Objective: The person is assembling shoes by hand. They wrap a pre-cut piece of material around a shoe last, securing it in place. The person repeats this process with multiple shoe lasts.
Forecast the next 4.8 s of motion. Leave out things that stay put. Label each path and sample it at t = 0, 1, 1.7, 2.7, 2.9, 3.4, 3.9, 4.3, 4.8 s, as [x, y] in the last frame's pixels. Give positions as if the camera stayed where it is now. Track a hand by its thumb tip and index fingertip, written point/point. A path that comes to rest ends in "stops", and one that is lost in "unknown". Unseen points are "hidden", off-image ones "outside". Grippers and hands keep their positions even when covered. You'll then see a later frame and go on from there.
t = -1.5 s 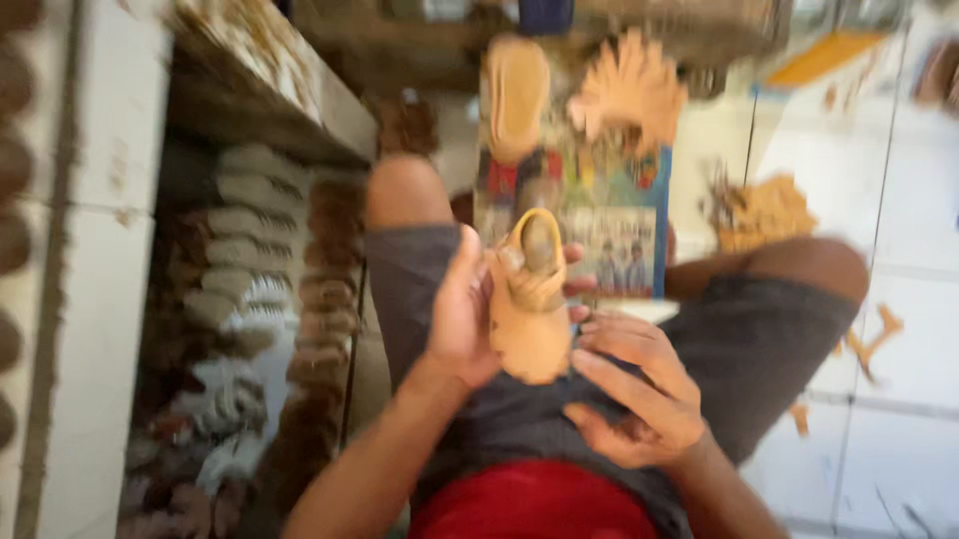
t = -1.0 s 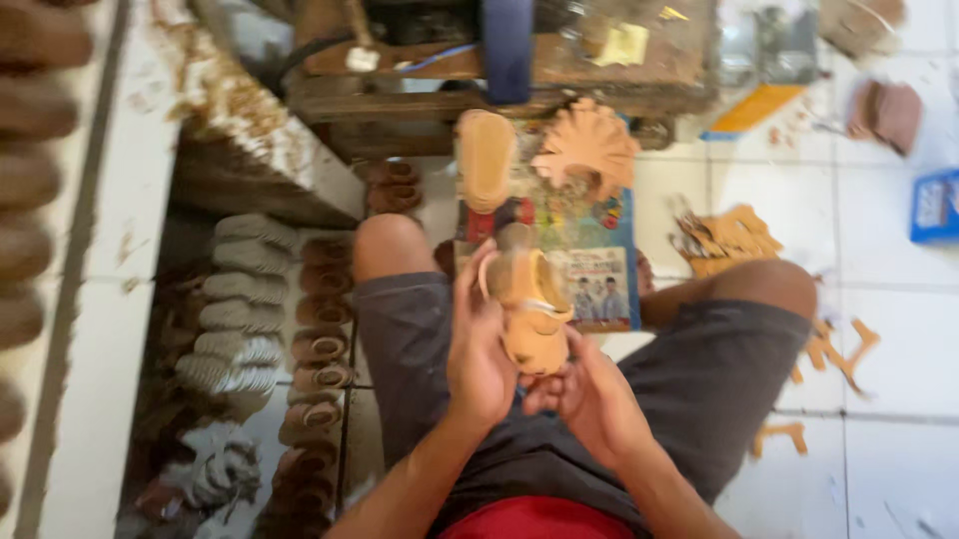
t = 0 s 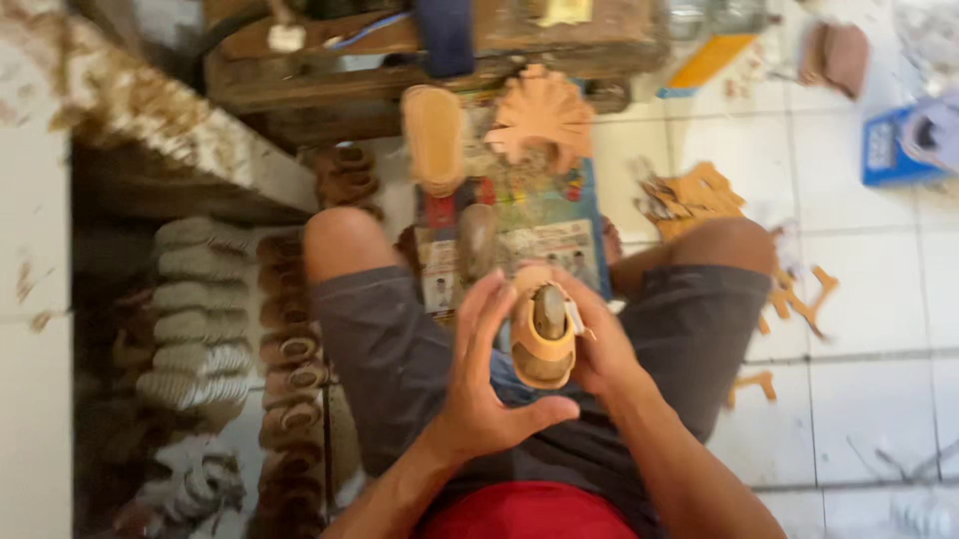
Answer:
tan sandal on a shoe last: [542, 329] [344, 355] hidden hidden hidden hidden hidden hidden hidden
tan oval insole: [436, 138] [436, 138] [436, 138] [442, 124] [440, 125] [303, 177] [290, 236] [349, 291] [439, 222]
left hand: [567, 395]/[506, 291] [339, 334]/[345, 350] [301, 286]/[289, 289] [465, 152]/[411, 112] [463, 147]/[407, 110] [323, 188]/[326, 176] [307, 244]/[310, 230] [341, 311]/[307, 287] [461, 281]/[445, 249]
right hand: [565, 271]/[530, 267] [620, 268]/[616, 256] [512, 144]/[532, 108] [423, 39]/outside [445, 19]/outside [458, 7]/[469, 4] [497, 34]/[507, 26] [458, 255]/[476, 220] [501, 275]/[505, 232]

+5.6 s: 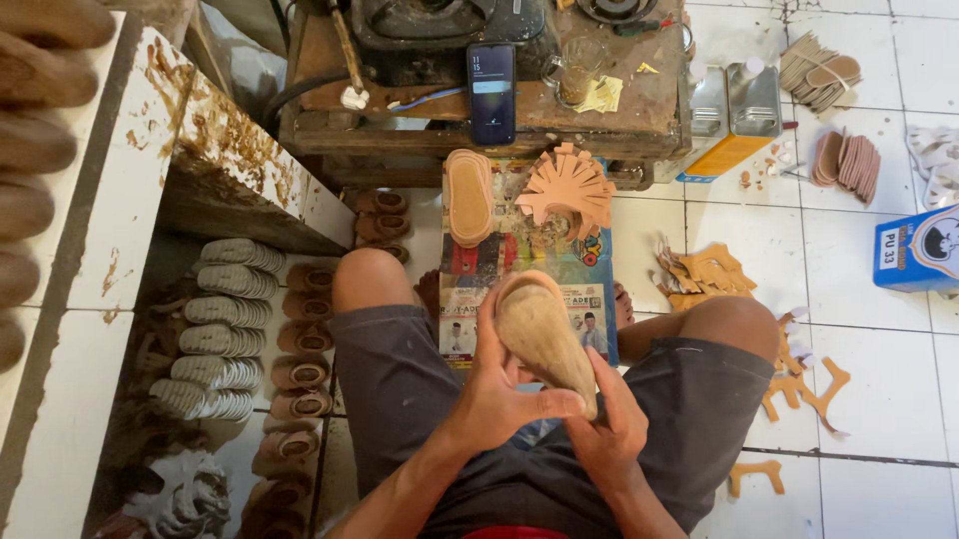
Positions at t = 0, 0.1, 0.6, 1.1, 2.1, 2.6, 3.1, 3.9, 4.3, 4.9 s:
bare wooden shoe last: [544, 343] [543, 345] [546, 332] [514, 309] [547, 306] [540, 294] [544, 303] [569, 250] [577, 206] [572, 205]
tan oval insole: [524, 284] [526, 286] [525, 283] [534, 279] [548, 273] [541, 262] [544, 271] hidden hidden hidden
tan pre-cut sandal upper: [565, 189] [565, 189] [565, 189] [565, 189] [565, 189] [565, 189] [565, 189] [552, 178] [580, 151] [678, 141]
left hand: [570, 406]/[511, 281] [571, 403]/[512, 281] [570, 391]/[521, 283] [534, 341]/[496, 274] [556, 325]/[544, 279] [546, 310]/[550, 273] [556, 328]/[540, 271] [592, 274]/[568, 222] [598, 223]/[574, 176] [593, 220]/[558, 178]
right hand: [562, 392]/[596, 354] [562, 392]/[594, 354] [566, 381]/[592, 348] [572, 256]/[575, 229] [507, 115]/[510, 97] [502, 101]/[509, 101] [507, 98]/[514, 109] [562, 210]/[567, 195] [584, 179]/[577, 176] [685, 167]/[699, 147]

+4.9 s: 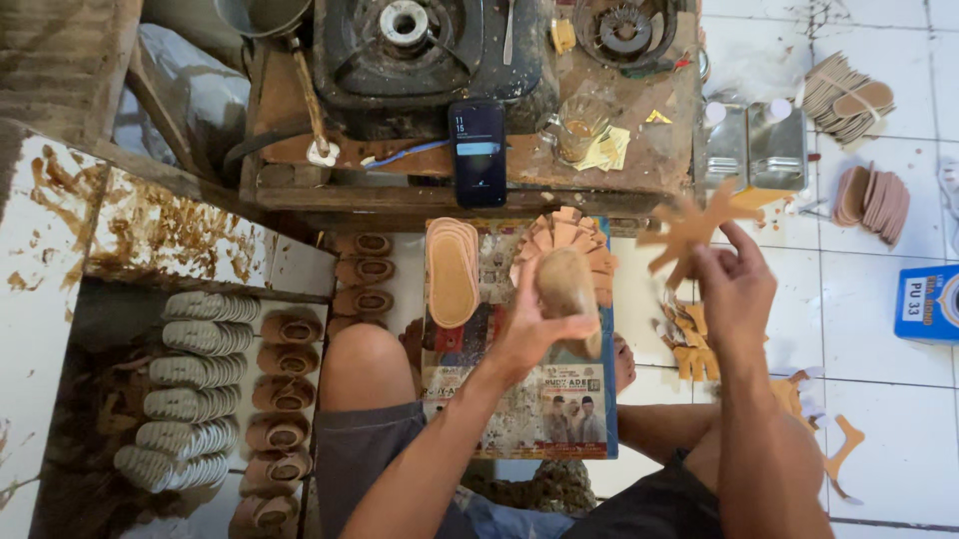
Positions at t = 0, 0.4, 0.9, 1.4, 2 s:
bare wooden shoe last: [568, 299] [512, 368] [505, 438] [409, 354] [409, 342]
tan pre-cut sandal upper: [694, 229] [586, 344] [568, 402] [554, 346] [519, 335]
left hand: [591, 327]/[553, 255] [535, 422]/[503, 307] [519, 515]/[490, 366] [411, 391]/[383, 304] [409, 372]/[394, 292]
right hand: [700, 248]/[717, 222] [605, 370]/[626, 331] [572, 431]/[569, 393] [525, 395]/[524, 388] [488, 152]/[507, 132]

